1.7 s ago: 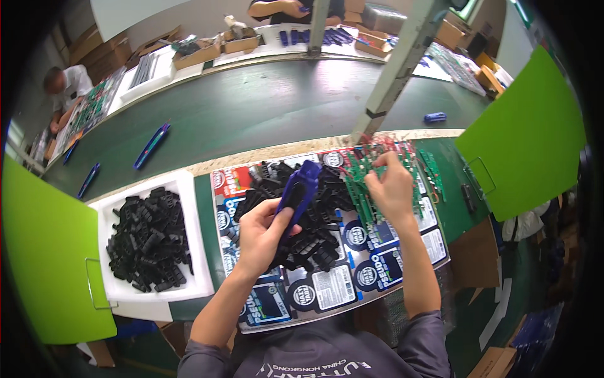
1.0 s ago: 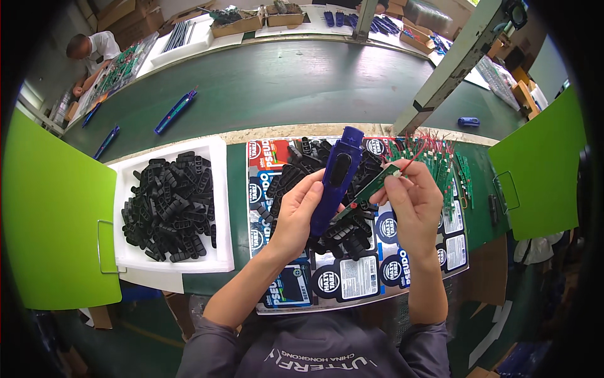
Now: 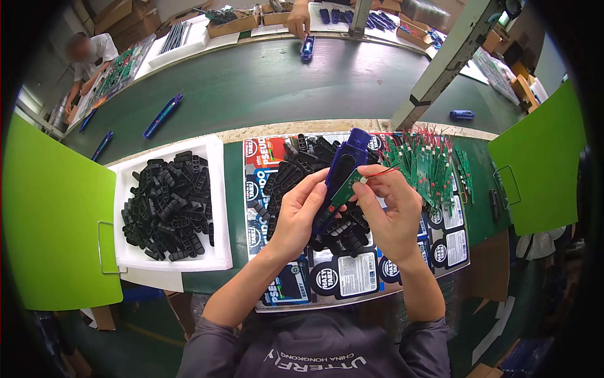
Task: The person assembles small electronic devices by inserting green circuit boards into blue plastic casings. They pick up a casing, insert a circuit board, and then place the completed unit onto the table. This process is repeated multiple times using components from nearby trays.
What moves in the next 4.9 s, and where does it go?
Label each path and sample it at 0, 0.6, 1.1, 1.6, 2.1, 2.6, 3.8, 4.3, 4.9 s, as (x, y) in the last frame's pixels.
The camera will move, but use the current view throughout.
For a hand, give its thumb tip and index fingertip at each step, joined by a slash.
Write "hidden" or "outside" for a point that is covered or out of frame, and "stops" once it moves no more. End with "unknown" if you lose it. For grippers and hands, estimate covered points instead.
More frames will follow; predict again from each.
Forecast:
blue plastic casing: (341, 180) (348, 183) (353, 185) (353, 185) (349, 178) (285, 101) (250, 101) stops
green circuit board: (343, 194) (346, 194) (350, 193) (354, 179) (347, 175) (283, 100) (250, 102) stops
blue plastic casing: (462, 114) (462, 114) (462, 114) (462, 114) (462, 114) (462, 114) (462, 114) (465, 96) (473, 65)
left hand: (323, 184)/(337, 168) (329, 185)/(342, 170) (337, 185)/(351, 171) (345, 196)/(351, 174) (338, 193)/(343, 167) (271, 112)/(274, 99) (355, 88)/(357, 84) (421, 119)/(420, 104) (349, 90)/(355, 83)
right hand: (358, 186)/(358, 173) (361, 186)/(360, 171) (364, 183)/(367, 168) (365, 177)/(382, 153) (358, 172)/(385, 137) (345, 194)/(346, 182) (356, 182)/(358, 171) (348, 189)/(352, 177) (361, 177)/(365, 168)

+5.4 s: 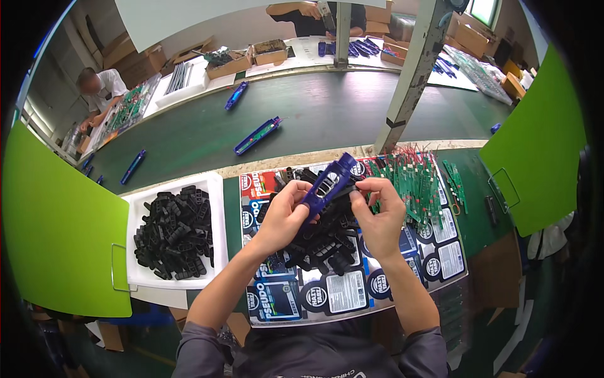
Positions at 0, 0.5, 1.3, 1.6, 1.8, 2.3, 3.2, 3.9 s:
blue plastic casing: (327, 187) (326, 206) (324, 206) (323, 204) (312, 198) (314, 204) (321, 207) (331, 199)
black button insert: (346, 192) (337, 205) (324, 205) (326, 203) (319, 196) (325, 192) (330, 191) hidden
green circuit board: hidden hidden hidden (405, 186) (402, 175) (322, 212) (323, 211) (333, 200)
left hand: (307, 205)/(315, 189) (326, 215)/(321, 210) (311, 216)/(312, 209) (313, 216)/(315, 209) (313, 211)/(317, 206) (304, 204)/(321, 197) (309, 203)/(326, 197) (324, 216)/(331, 199)
right hand: (353, 193)/(359, 186) (342, 203)/(354, 193) (403, 179)/(410, 174) (405, 177)/(410, 171) (401, 173)/(406, 157) (330, 206)/(337, 187) (332, 203)/(334, 188) (338, 199)/(356, 173)

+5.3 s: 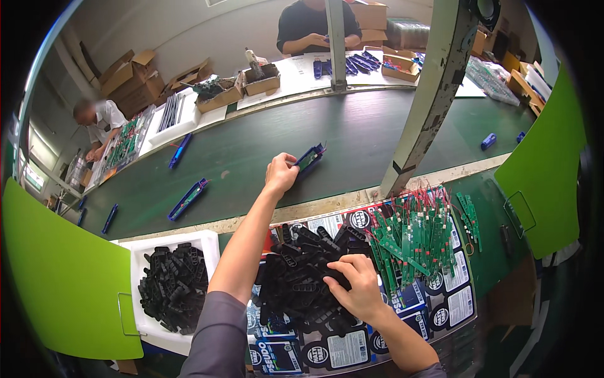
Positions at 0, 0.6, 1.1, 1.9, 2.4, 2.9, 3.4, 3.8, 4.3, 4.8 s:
blue plastic casing: (308, 160) (245, 180) stops
green circuit board: (309, 160) (247, 180) stops
black button insert: hidden (350, 256) (344, 245) (359, 243) (354, 251) (347, 252) (346, 252) (353, 250) stops
left hand: (297, 167)/(294, 162) (275, 174)/(271, 166) (274, 241)/(268, 229) (278, 260)/(268, 245) (292, 265)/(283, 245) (283, 265)/(278, 249) (284, 266)/(279, 249) (289, 267)/(285, 255) (279, 268)/(280, 253) (278, 268)/(280, 255)
right hand: (328, 281)/(333, 268) (344, 260)/(350, 256) (348, 250)/(351, 244) (367, 250)/(367, 243) (365, 254)/(361, 248) (354, 257)/(357, 251) (353, 257)/(357, 250) (358, 255)/(360, 250) stops

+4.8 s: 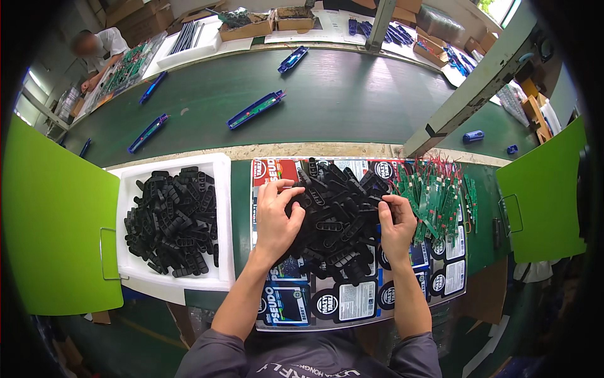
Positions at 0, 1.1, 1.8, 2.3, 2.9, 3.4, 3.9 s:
left hand: (296, 205)/(300, 191) (294, 196)/(299, 183) (293, 197)/(299, 182) (290, 199)/(299, 182) (293, 200)/(299, 186) (283, 193)/(288, 185) (284, 192)/(279, 178)

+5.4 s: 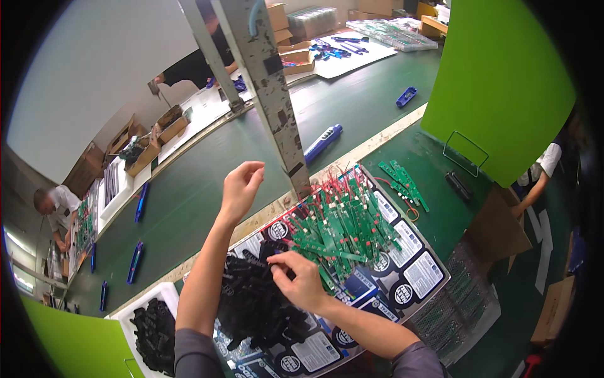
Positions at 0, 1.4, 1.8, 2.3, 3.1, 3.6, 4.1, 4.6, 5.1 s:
blue plastic casing: (322, 144) (245, 294) (256, 307) (239, 304) (236, 302) (225, 308) stops
black button insert: (267, 264) (256, 279) (270, 286) (250, 284) (248, 288) (237, 287) stops
green circuit board: hidden hidden hidden hidden (331, 227) (250, 317) (224, 324) stops
left hand: (263, 173)/(263, 168) (256, 299)/(259, 282) (265, 299)/(267, 291) (247, 300)/(248, 293) (246, 302)/(248, 294) (224, 303)/(239, 286) stops
right hand: (274, 268)/(271, 259) (267, 277)/(268, 271) (271, 287)/(279, 266) (321, 241)/(325, 233) (337, 227)/(333, 204) (259, 294)/(252, 276) (236, 308)/(230, 298) (236, 311)/(228, 302) (237, 308)/(231, 298)

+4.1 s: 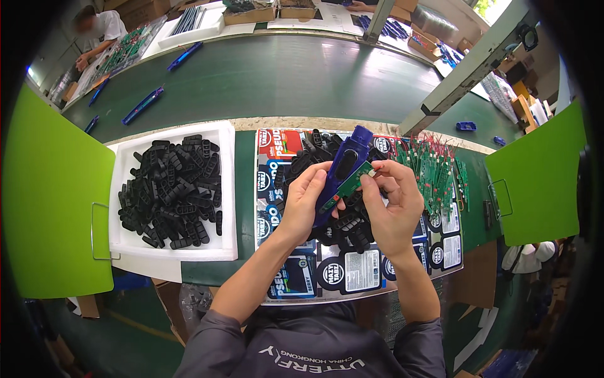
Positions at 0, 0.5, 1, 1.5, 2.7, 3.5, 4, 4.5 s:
blue plastic casing: (343, 174) (341, 175) (341, 176) (344, 180) (343, 178) (303, 144) (320, 94) (297, 95)
green circuit board: (347, 187) (342, 189) (341, 190) (340, 188) (344, 174) (305, 137) (321, 94) (298, 97)
left hand: (321, 168)/(339, 165) (321, 168)/(340, 165) (323, 169)/(339, 167) (326, 172)/(342, 169) (340, 189)/(343, 174) (313, 152)/(315, 137) (324, 94)/(321, 89) (387, 89)/(390, 85)
right hand: (364, 178)/(373, 163) (358, 182)/(364, 167) (358, 180)/(363, 165) (358, 177)/(360, 164) (359, 170)/(378, 150) (384, 181)/(390, 170) (364, 194)/(372, 184) (352, 203)/(359, 184)

